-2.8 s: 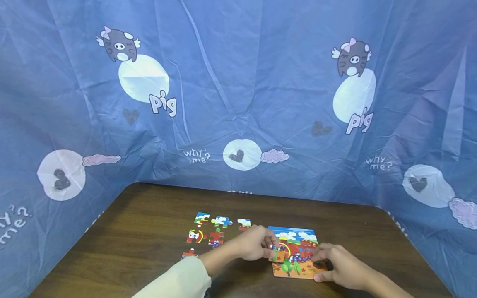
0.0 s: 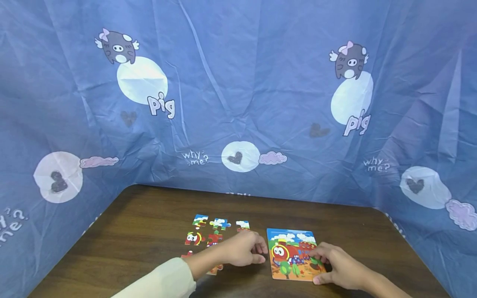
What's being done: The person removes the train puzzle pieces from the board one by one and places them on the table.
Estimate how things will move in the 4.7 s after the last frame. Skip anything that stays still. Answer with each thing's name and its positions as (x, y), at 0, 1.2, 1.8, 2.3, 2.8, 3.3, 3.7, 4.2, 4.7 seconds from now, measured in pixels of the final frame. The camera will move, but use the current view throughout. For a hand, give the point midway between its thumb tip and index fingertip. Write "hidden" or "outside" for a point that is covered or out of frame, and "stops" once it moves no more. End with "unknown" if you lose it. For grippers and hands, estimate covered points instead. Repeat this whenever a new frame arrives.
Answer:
puzzle corner piece with cactus and orange sand: (316, 267) (316, 267) (315, 265) (311, 263) (296, 258) (269, 257) (248, 265) (238, 269) (237, 268)
left hand: (261, 252) (301, 259) (300, 259) (296, 252) (285, 247) (261, 246) (243, 253) (234, 257) (233, 257)

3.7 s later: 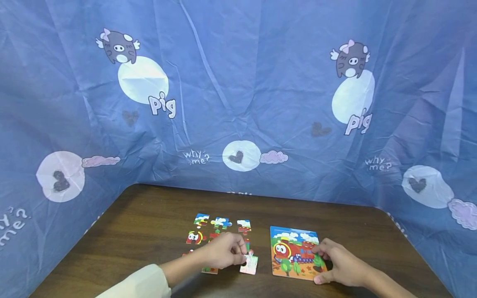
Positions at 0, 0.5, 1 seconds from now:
puzzle corner piece with cactus and orange sand: (249, 264) (239, 268) (238, 267)
left hand: (244, 252) (235, 256) (234, 256)

